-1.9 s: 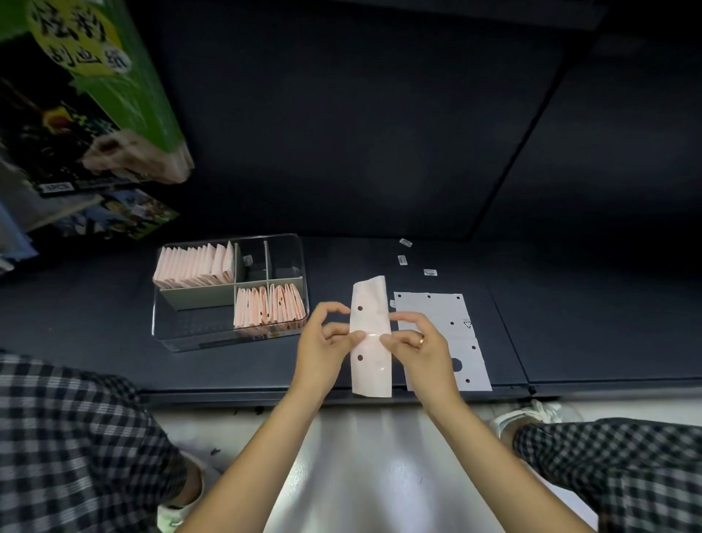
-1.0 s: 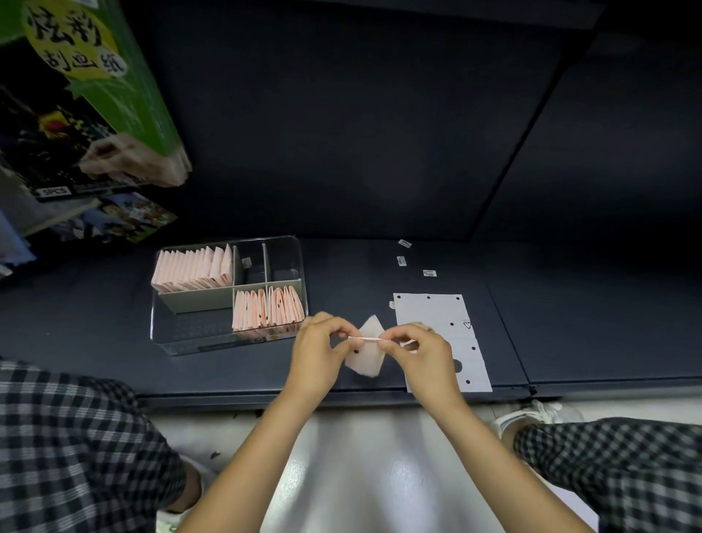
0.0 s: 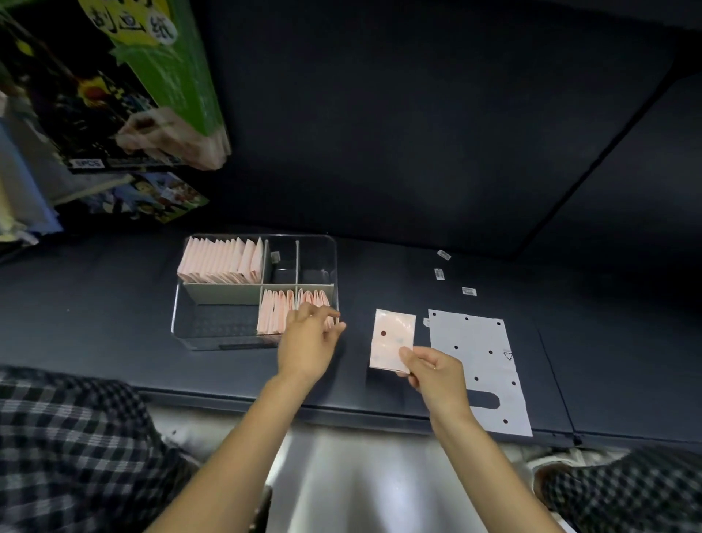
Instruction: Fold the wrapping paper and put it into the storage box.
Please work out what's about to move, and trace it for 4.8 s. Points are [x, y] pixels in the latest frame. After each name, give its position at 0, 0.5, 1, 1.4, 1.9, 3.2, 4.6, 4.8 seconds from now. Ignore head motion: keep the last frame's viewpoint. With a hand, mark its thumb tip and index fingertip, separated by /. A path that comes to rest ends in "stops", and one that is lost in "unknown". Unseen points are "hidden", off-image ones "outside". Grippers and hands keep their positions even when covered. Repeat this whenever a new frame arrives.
pink dotted wrapping paper: [393, 341] [366, 330] [331, 303] [320, 308] hidden hidden hidden hidden
pink dotted wrapping paper with oval cutout: [478, 369] [478, 369] [478, 369] [478, 369] [478, 369] [437, 388] [431, 375] [431, 377]
left hand: [340, 320]/[336, 313] [342, 339]/[326, 308] [326, 344]/[312, 321] [322, 332]/[314, 311] [331, 336]/[328, 315] [405, 396]/[400, 367] [395, 423]/[398, 376] [399, 420]/[397, 382]
right hand: [403, 349]/[396, 353] [374, 337]/[370, 336] [340, 300]/[341, 307] [328, 313]/[330, 319] [399, 372]/[401, 352] [425, 358]/[430, 356] [469, 440]/[470, 422] [446, 408]/[446, 402]

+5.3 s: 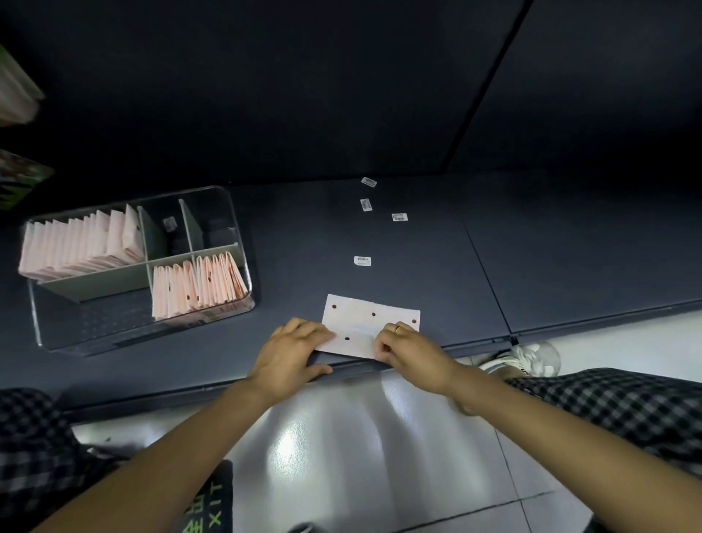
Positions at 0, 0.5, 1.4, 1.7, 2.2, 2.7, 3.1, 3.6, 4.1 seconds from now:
pink dotted wrapping paper with oval cutout: [367, 327] [361, 338] [358, 332] [361, 343] [331, 355] [309, 340] [300, 362] [271, 377] [255, 319]
left hand: [335, 363]/[336, 327] [329, 339]/[329, 330] [349, 377]/[350, 342] [343, 360]/[348, 363] [329, 348]/[340, 346] [285, 342]/[289, 335] [258, 318]/[274, 319] [266, 328]/[272, 334] [243, 323]/[246, 321]
right hand: [389, 349]/[383, 355] [382, 351]/[385, 341] [366, 333]/[374, 326] [359, 343]/[364, 346] [329, 333]/[324, 331] [323, 328]/[318, 327] [323, 324]/[307, 330] [283, 330]/[269, 340] [265, 324]/[267, 335]

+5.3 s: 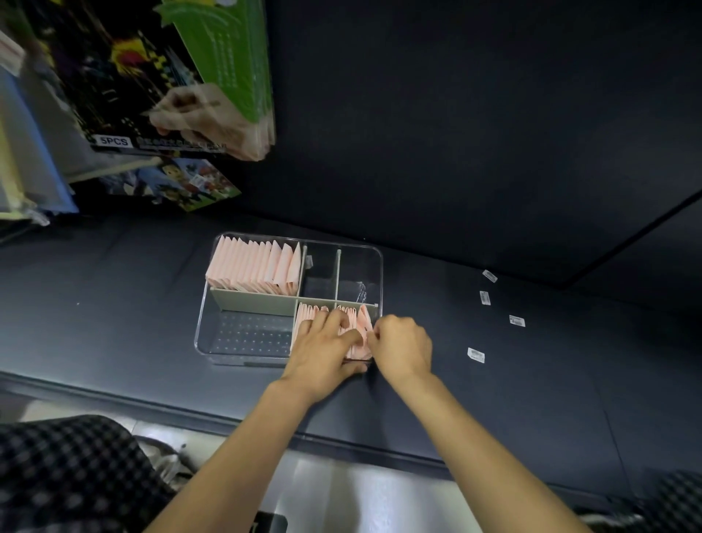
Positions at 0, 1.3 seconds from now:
left hand: [370, 363]/[361, 339] [381, 315]/[360, 281]
right hand: [381, 329]/[380, 332] [448, 350]/[441, 333]

